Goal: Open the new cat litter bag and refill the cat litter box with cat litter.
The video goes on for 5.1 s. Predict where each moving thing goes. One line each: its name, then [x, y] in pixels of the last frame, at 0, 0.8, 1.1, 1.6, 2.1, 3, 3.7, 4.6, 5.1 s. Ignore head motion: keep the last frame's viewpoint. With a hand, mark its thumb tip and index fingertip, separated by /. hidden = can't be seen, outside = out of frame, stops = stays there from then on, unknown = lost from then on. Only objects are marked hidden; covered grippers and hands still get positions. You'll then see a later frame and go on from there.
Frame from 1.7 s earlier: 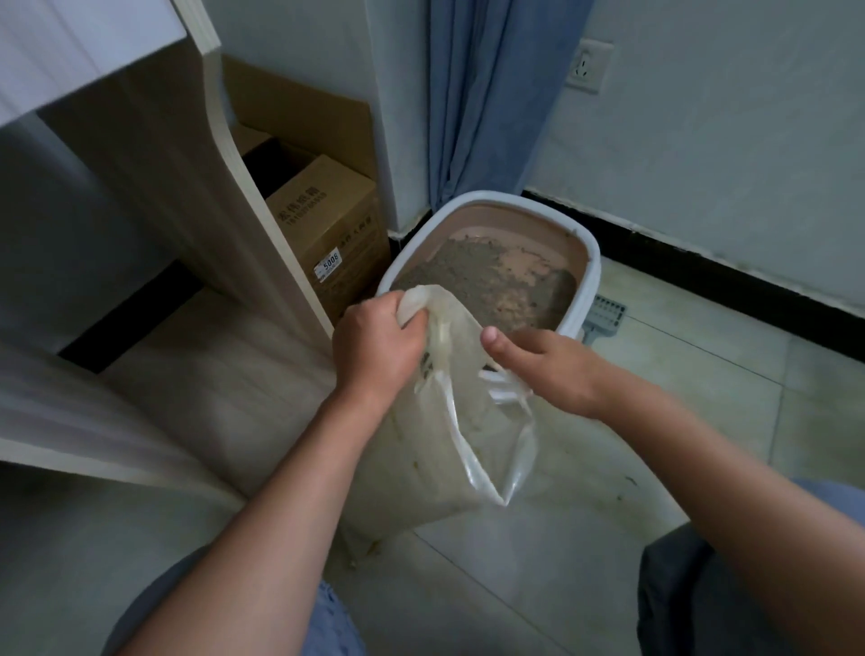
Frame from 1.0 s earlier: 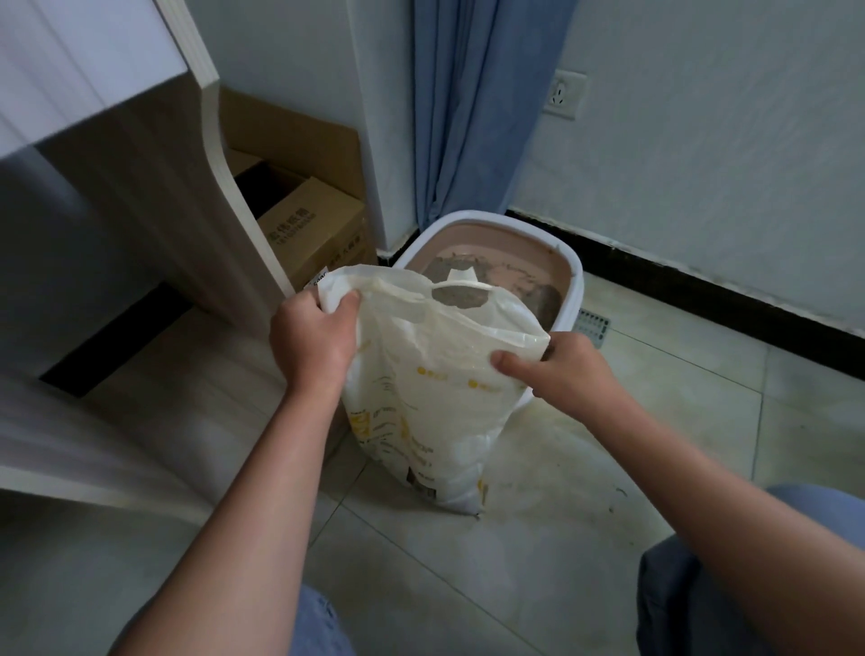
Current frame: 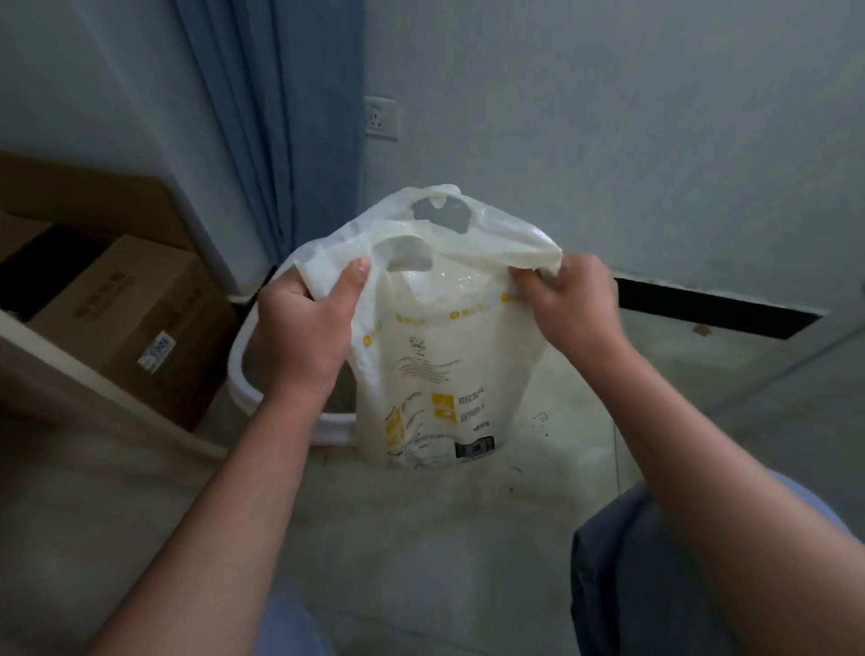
white and yellow cat litter bag: [435, 335] [563, 286] [547, 283] [544, 304] [537, 314] [520, 328] [496, 296] [485, 283] [472, 279]
left hand: [365, 259]/[357, 268] [510, 257]/[505, 267] [494, 262]/[492, 254] [551, 284]/[564, 229] [540, 295]/[529, 278] [510, 296]/[501, 294] [467, 248]/[462, 253] [403, 256]/[393, 260] [376, 249]/[363, 248]
right hand: [517, 263]/[546, 303] [626, 258]/[618, 276] [602, 255]/[596, 277] [556, 280]/[561, 296] [571, 286]/[565, 294] [560, 359]/[569, 350] [569, 312]/[568, 320] [562, 250]/[565, 262] [533, 226]/[542, 239]

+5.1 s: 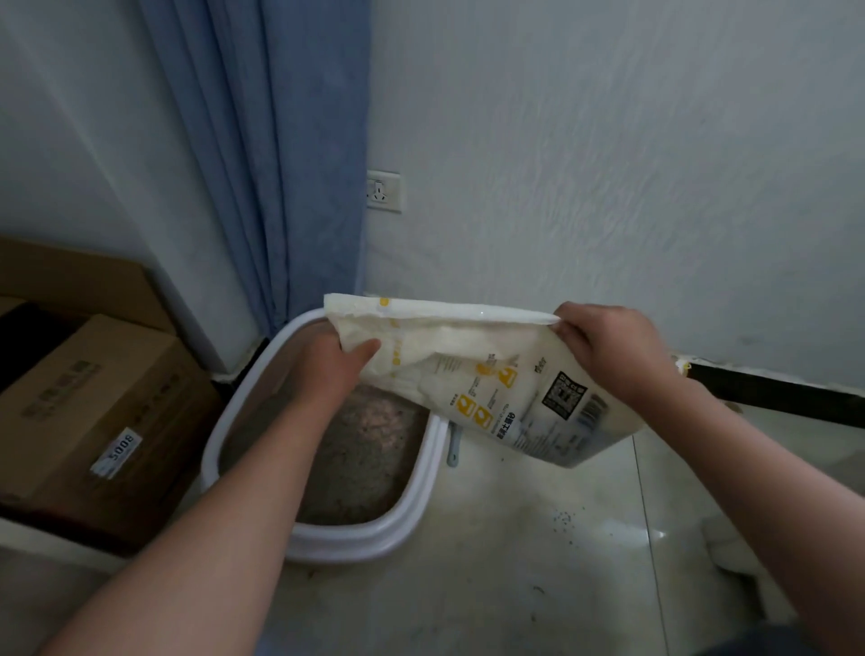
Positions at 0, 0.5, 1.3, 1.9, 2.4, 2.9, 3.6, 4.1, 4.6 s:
white and yellow cat litter bag: [487, 376] [481, 381] [489, 381] [474, 394] [469, 391] [481, 387] [469, 396] [442, 406] [436, 408]
left hand: [376, 338]/[361, 334] [372, 335]/[355, 330] [374, 339]/[350, 329] [361, 349]/[335, 342] [358, 346]/[330, 335] [368, 347]/[340, 338] [354, 357]/[315, 346] [330, 363]/[289, 354] [318, 364]/[291, 356]
right hand: [558, 321]/[568, 335] [547, 321]/[558, 335] [532, 306]/[552, 321] [512, 311]/[537, 326] [509, 308]/[533, 325] [520, 303]/[544, 319] [490, 311]/[509, 325] [456, 320]/[464, 331] [473, 328]/[492, 341]

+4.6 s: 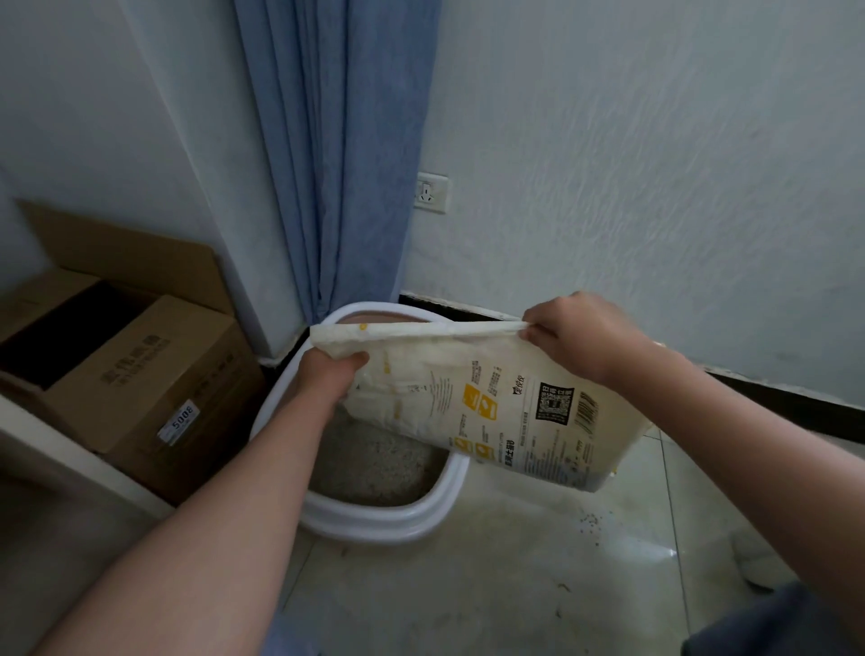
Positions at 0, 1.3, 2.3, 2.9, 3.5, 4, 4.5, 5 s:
white and yellow cat litter bag: [480, 399] [518, 378] [551, 386] [573, 382] [604, 371] [587, 387] stops
left hand: [367, 351]/[340, 343] [463, 315]/[458, 322] [479, 343]/[466, 334] [466, 340]/[466, 347] [548, 317]/[525, 324] [525, 327]/[515, 301] [520, 366]/[511, 361] [519, 361]/[509, 360]
right hand: [523, 323]/[540, 337] [611, 367]/[610, 385] [594, 321]/[592, 330] [630, 320]/[629, 333] [680, 325]/[676, 346] [660, 353]/[657, 355] [660, 357]/[663, 378] [662, 356]/[661, 374]

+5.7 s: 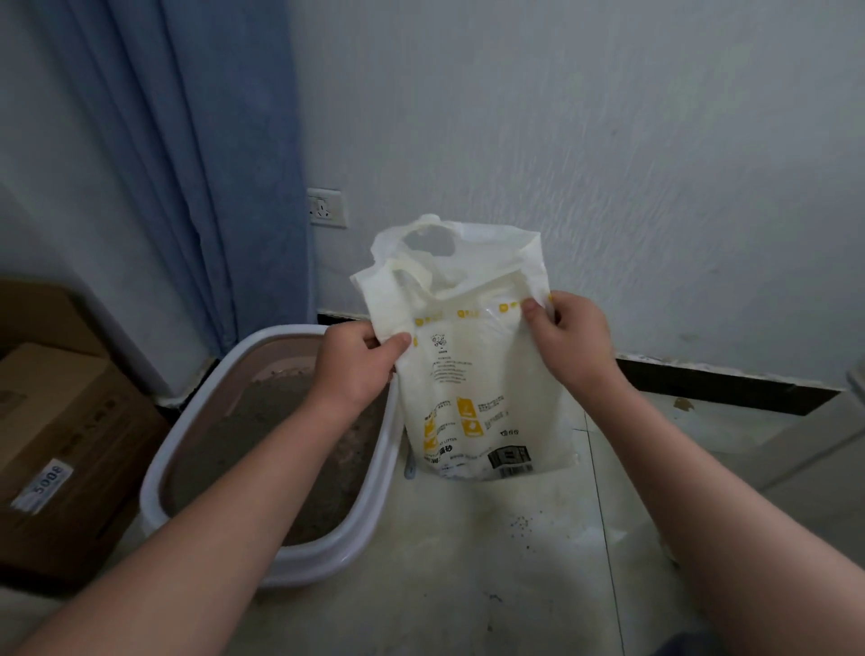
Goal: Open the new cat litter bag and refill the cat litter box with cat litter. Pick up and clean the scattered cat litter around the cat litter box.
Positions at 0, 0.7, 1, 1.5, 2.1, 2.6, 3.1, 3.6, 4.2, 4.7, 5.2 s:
white and yellow cat litter bag: [470, 354] [150, 420] outside outside outside outside outside [110, 554] stops
left hand: [407, 334]/[406, 341] [97, 392]/[96, 387] outside outside outside outside outside [103, 486]/[82, 465] [256, 420]/[242, 402] [366, 395]/[356, 391] [454, 393]/[441, 392]
right hand: [529, 300]/[542, 331] [290, 290]/[303, 330] [92, 371]/[118, 412] outside [12, 548]/[62, 562] [19, 588]/[43, 579] outside/[20, 583] [160, 480]/[166, 451] [290, 424]/[297, 399] [405, 391]/[411, 370] [495, 391]/[504, 372]

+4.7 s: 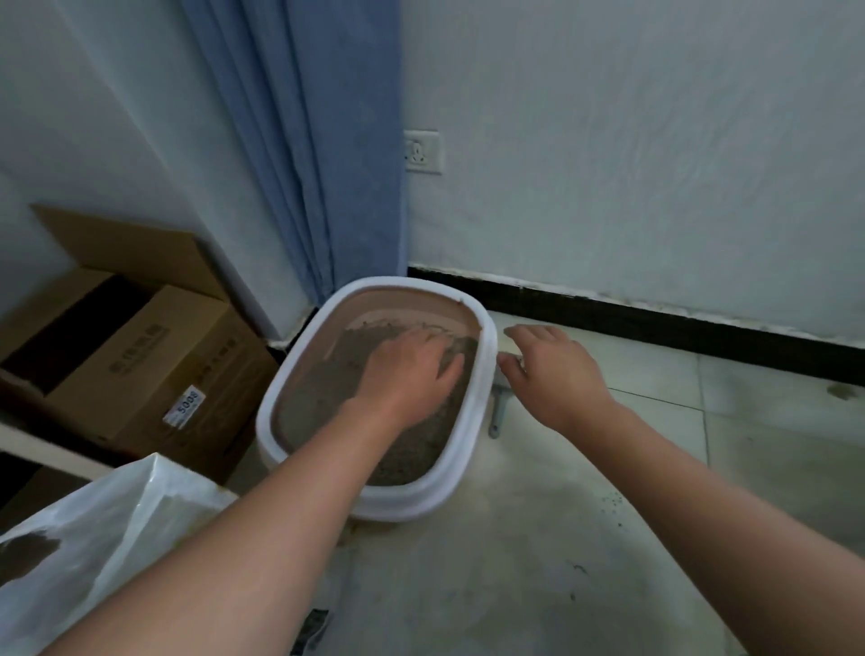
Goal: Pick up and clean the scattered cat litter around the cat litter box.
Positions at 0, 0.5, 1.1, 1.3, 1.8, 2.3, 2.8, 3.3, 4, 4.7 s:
small bunch of dark litter granules: [611, 506] [611, 506] [611, 506] [611, 506] [611, 506] [611, 506] [611, 506] [611, 506] [617, 494] [601, 490]
left hand: [460, 352]/[449, 346] [556, 357]/[539, 354] [514, 357]/[501, 360] [481, 360]/[472, 366] [411, 351]/[400, 355] [461, 356]/[449, 367] [583, 406]/[569, 398] [536, 432]/[542, 457] [551, 443]/[594, 457] [533, 433]/[572, 453]
right hand: [501, 351]/[508, 328] [606, 358]/[617, 338] [591, 353]/[602, 331] [547, 355]/[559, 331] [458, 353]/[471, 342] [507, 360]/[518, 345] [608, 397]/[619, 384] [607, 435]/[621, 434] [620, 491]/[621, 488] [612, 487]/[609, 487]

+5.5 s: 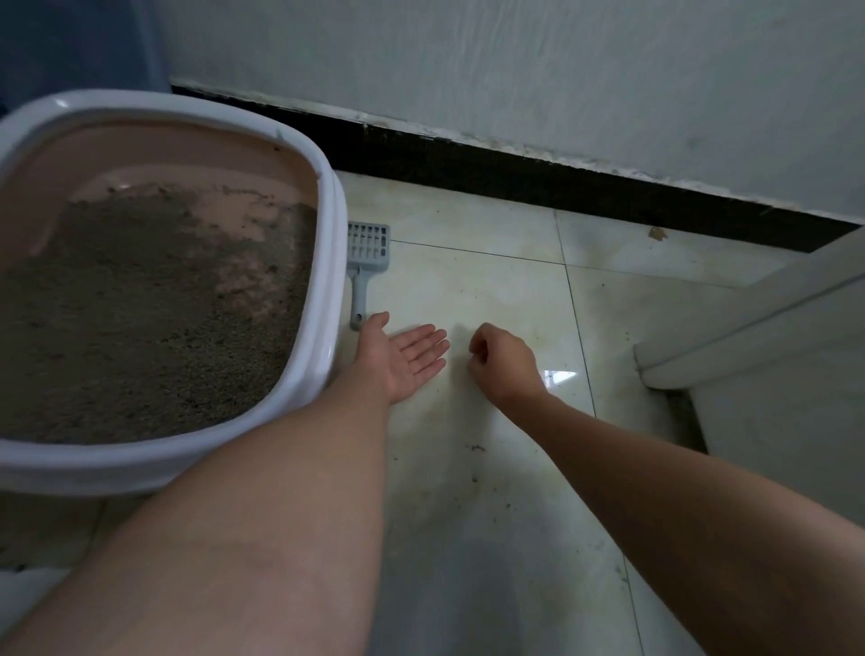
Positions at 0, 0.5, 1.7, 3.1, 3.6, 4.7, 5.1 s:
small bunch of dark litter granules: [477, 354] [404, 343] [409, 367] [413, 369] [426, 354] [417, 307] [468, 364]
left hand: [393, 316]/[436, 333] [411, 335]/[427, 324] [403, 337]/[438, 333] [411, 340]/[444, 332] [425, 335]/[446, 327] [417, 284]/[449, 294] [474, 336]/[503, 339]
right hand: [484, 355]/[475, 352] [413, 340]/[406, 335] [490, 358]/[482, 362] [497, 367]/[490, 369] [436, 338]/[424, 342] [485, 327]/[478, 330] [497, 325]/[485, 324]

